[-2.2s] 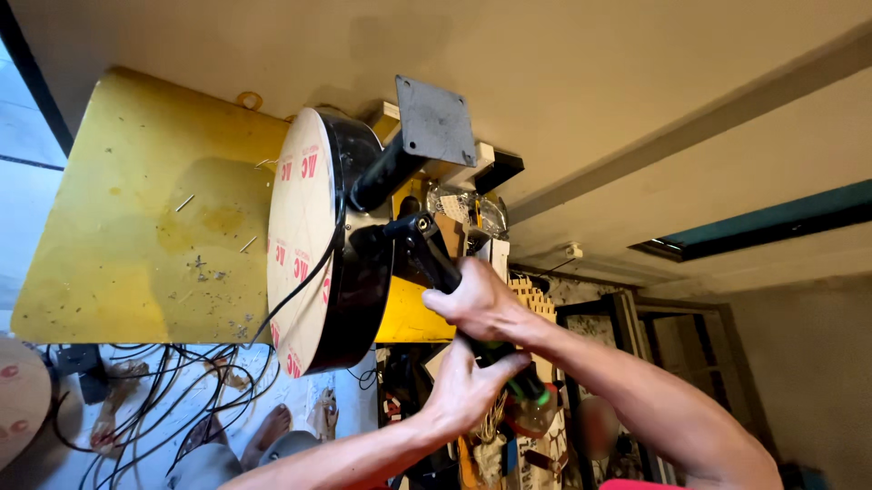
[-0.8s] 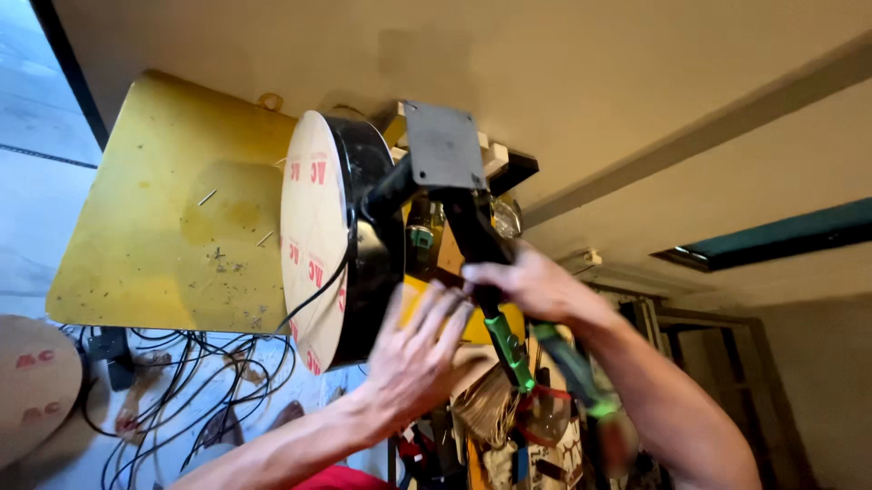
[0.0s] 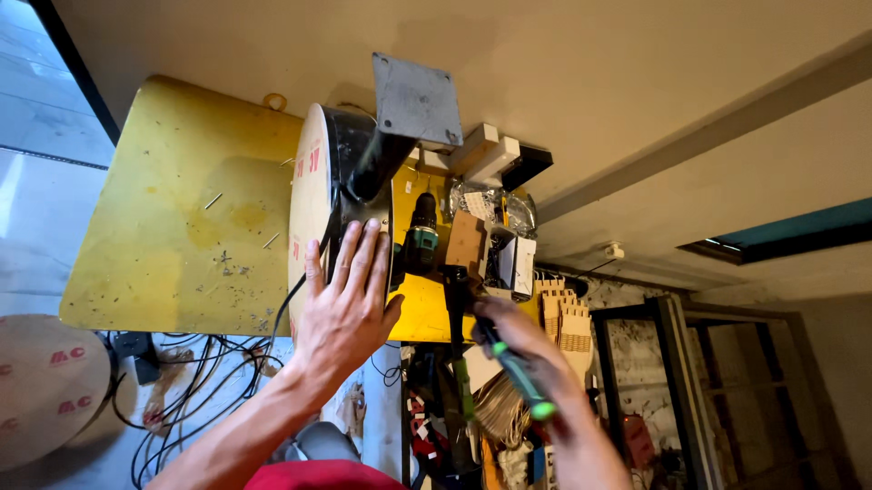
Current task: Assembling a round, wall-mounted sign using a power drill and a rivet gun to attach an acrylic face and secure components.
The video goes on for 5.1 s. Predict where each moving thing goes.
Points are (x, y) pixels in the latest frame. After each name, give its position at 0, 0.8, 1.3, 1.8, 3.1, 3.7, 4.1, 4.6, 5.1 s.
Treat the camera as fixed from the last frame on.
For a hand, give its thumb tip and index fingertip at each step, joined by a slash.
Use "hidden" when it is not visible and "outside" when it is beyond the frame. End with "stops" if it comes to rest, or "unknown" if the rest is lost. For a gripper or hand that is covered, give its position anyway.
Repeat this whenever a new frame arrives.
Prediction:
round black sign with paper-covered face and mounting arm: (343, 218) (350, 206) (347, 193) (341, 198) (331, 206) (328, 207) stops
black rivet gun with green handles: (470, 320) (440, 292) stops
teal and black cordless drill: (421, 238) (421, 238) (423, 234) (442, 231) (381, 260) (378, 246) (382, 238) (376, 237) (371, 242)
left hand: (395, 292)/(389, 236) (391, 299)/(379, 248) (388, 268)/(370, 223) (385, 262)/(368, 220) (379, 272)/(359, 244) stops
right hand: (473, 308)/(466, 311) (413, 277)/(428, 275) (389, 269)/(391, 254) (407, 240)/(415, 241) (469, 288)/(470, 277) (470, 284)/(467, 268) (469, 276)/(476, 263) (465, 278)/(474, 268) (461, 275)/(465, 269)

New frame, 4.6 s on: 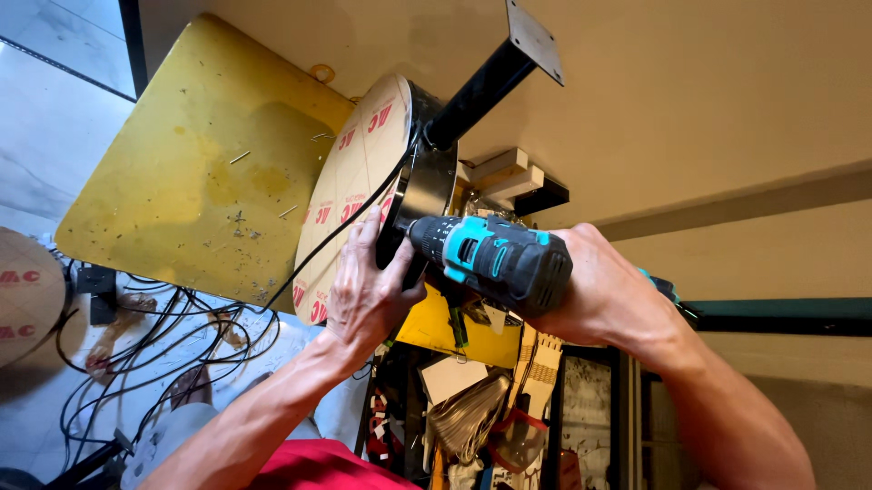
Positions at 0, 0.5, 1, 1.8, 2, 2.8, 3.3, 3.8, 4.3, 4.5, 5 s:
teal and black cordless drill: (493, 259) (492, 263) (492, 268) (494, 273) (495, 275) (495, 275) (487, 274) (553, 278) (534, 269) stops
left hand: (416, 271)/(409, 238) (416, 271)/(409, 240) (415, 271)/(410, 239) (414, 273)/(410, 240) (415, 272)/(410, 238) (416, 271)/(411, 239) (415, 270)/(410, 233) (425, 259)/(416, 221) stops
right hand: (527, 307)/(539, 300) (524, 303)/(530, 299) (517, 307)/(533, 300) (509, 306)/(528, 303) (509, 308)/(531, 305) (520, 301)/(521, 293) (515, 294)/(496, 281) (557, 329)/(554, 301) (535, 315)/(545, 304) (534, 314)/(553, 310) (542, 317)/(561, 313)

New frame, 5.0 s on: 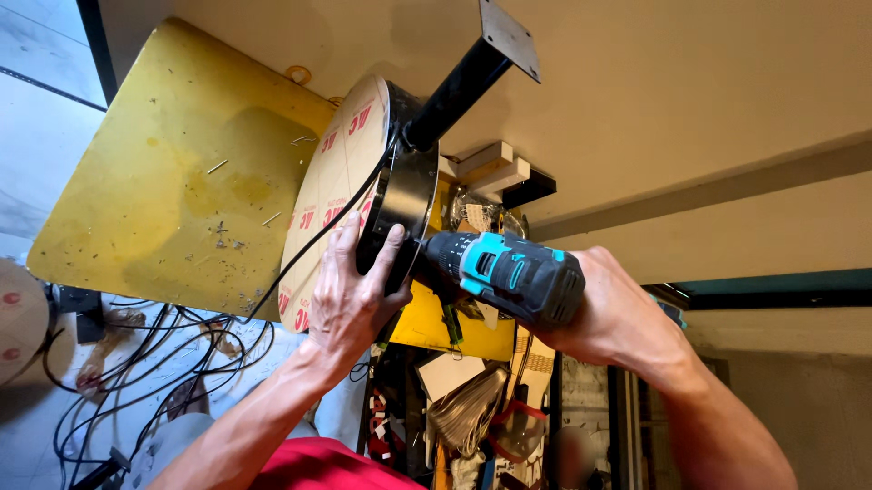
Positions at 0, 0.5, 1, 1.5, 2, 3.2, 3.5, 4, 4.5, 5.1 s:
round black sign with paper-covered face and mounting arm: (364, 197) (364, 199) (365, 197) (363, 198) (363, 199) (365, 202) (367, 201) (365, 200) (377, 199) (388, 199)
teal and black cordless drill: (508, 272) (507, 269) (507, 268) (503, 269) (499, 275) (509, 287) (509, 285) (527, 291) (573, 262) (459, 254)
right hand: (529, 318)/(547, 313) (528, 316)/(549, 311) (527, 314)/(550, 308) (523, 314)/(547, 307) (519, 317)/(542, 308) (520, 319)/(541, 314) (518, 322)/(535, 316) (547, 329)/(560, 329) (504, 254)/(497, 268) (401, 244)/(411, 245)

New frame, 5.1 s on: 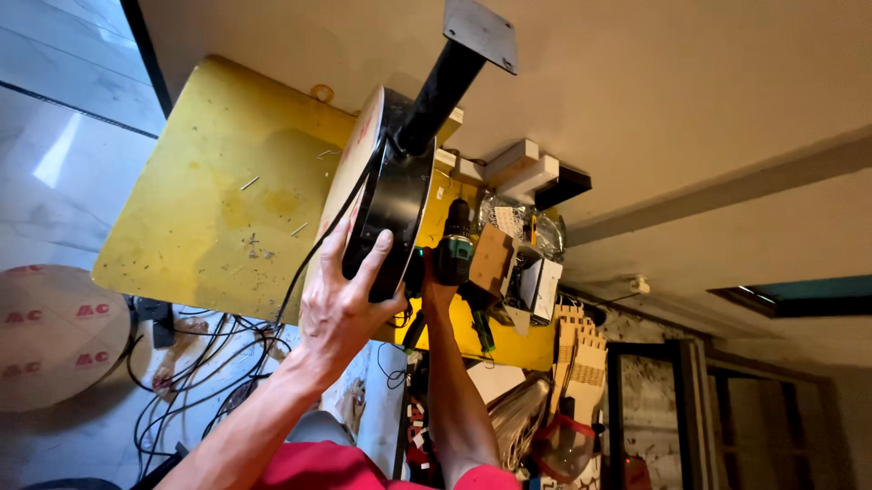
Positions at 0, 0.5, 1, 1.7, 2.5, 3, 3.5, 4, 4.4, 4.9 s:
round black sign with paper-covered face and mounting arm: (379, 200) (391, 194) (393, 197) (392, 198) (391, 198) (388, 197) (361, 198) (361, 195) (364, 193) (391, 178)
black rivet gun with green handles: (469, 295) (469, 295) (469, 295) (469, 295) (469, 295) (469, 295) (469, 295) (469, 295) (469, 295) (447, 310)
left hand: (396, 279)/(390, 235) (396, 284)/(389, 238) (395, 285)/(390, 237) (396, 285)/(392, 237) (394, 282)/(389, 236) (395, 282)/(387, 234) (400, 276)/(377, 239) (394, 273)/(380, 237) (391, 265)/(384, 221) (399, 263)/(394, 213)
right hand: (418, 248)/(429, 249) (418, 261)/(427, 254) (522, 284)/(521, 276) (505, 288)/(507, 287) (537, 276)/(555, 269) (421, 252)/(423, 223) (378, 234)/(342, 196) (355, 229)/(315, 190) (471, 252)/(459, 237) (427, 293)/(463, 289)

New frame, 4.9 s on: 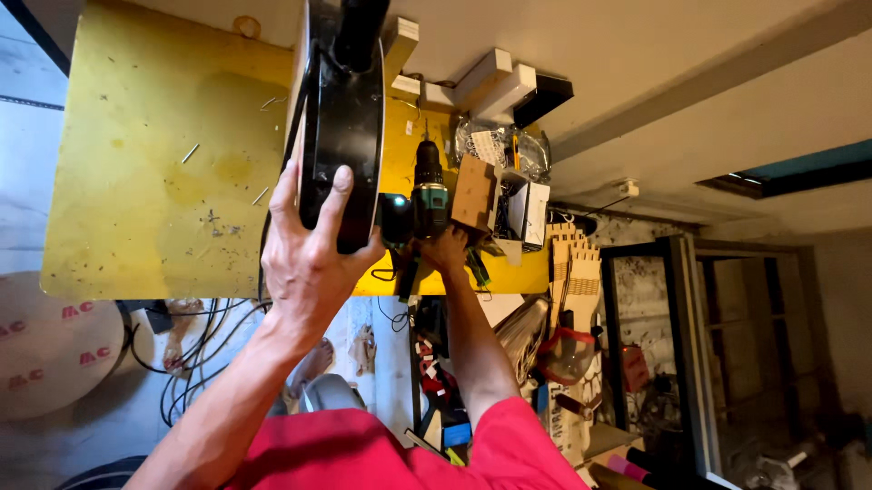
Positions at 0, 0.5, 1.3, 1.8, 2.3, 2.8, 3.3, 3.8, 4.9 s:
round black sign with paper-covered face and mounting arm: (338, 129) (331, 131) (318, 151) (310, 159) (300, 163) stops
black rivet gun with green handles: (436, 252) (424, 249) (484, 290) (408, 264) (392, 258) (379, 260) (398, 250) (390, 230) (398, 228)
left hand: (369, 225)/(348, 172) (368, 221)/(346, 169) (370, 226)/(341, 173) (365, 225)/(341, 176) (369, 227)/(343, 183) (368, 233)/(341, 185) (366, 229)/(341, 193) (368, 232)/(340, 201) (367, 233)/(340, 201)
right hand: (413, 239)/(450, 227) (417, 237)/(445, 227) (473, 304)/(467, 296) (395, 286)/(396, 254) (384, 274)/(390, 252) (374, 271)/(385, 277) (387, 275)/(390, 233) (379, 252)/(411, 259) (393, 265)/(407, 226)

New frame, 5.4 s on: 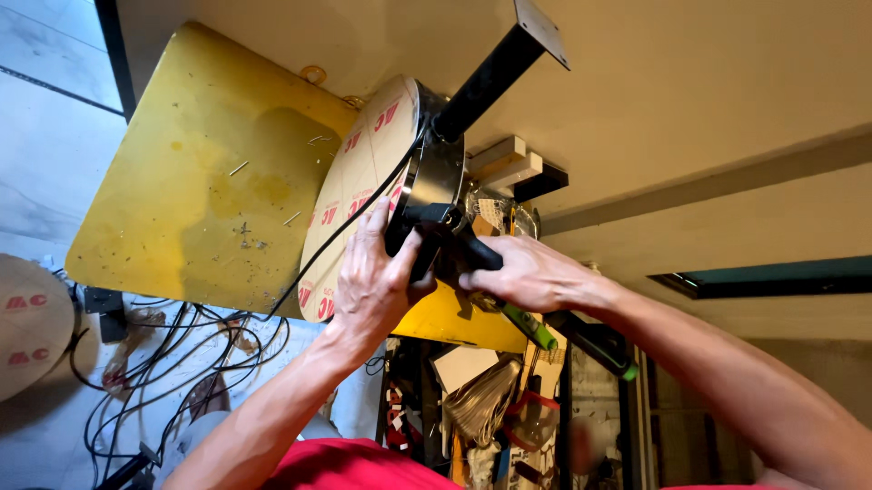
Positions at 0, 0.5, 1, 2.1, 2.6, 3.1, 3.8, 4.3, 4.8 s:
black rivet gun with green handles: (480, 256) (475, 260) (469, 262) (469, 276) (466, 277) (464, 277) (462, 273) (468, 282) (471, 289)
left hand: (428, 262)/(415, 230) (425, 264)/(413, 236) (426, 268)/(414, 236) (423, 266)/(413, 239) (425, 266)/(412, 240) (429, 268)/(412, 244) (549, 409)/(500, 347) (554, 374)/(543, 363) (434, 323)/(404, 288)
right hand: (462, 285)/(476, 284) (466, 290)/(478, 286) (455, 283)/(474, 286) (458, 303)/(470, 299) (453, 295)/(465, 293) (453, 293)/(466, 293) (450, 293)/(465, 289) (435, 344)/(443, 289) (453, 306)/(469, 313)

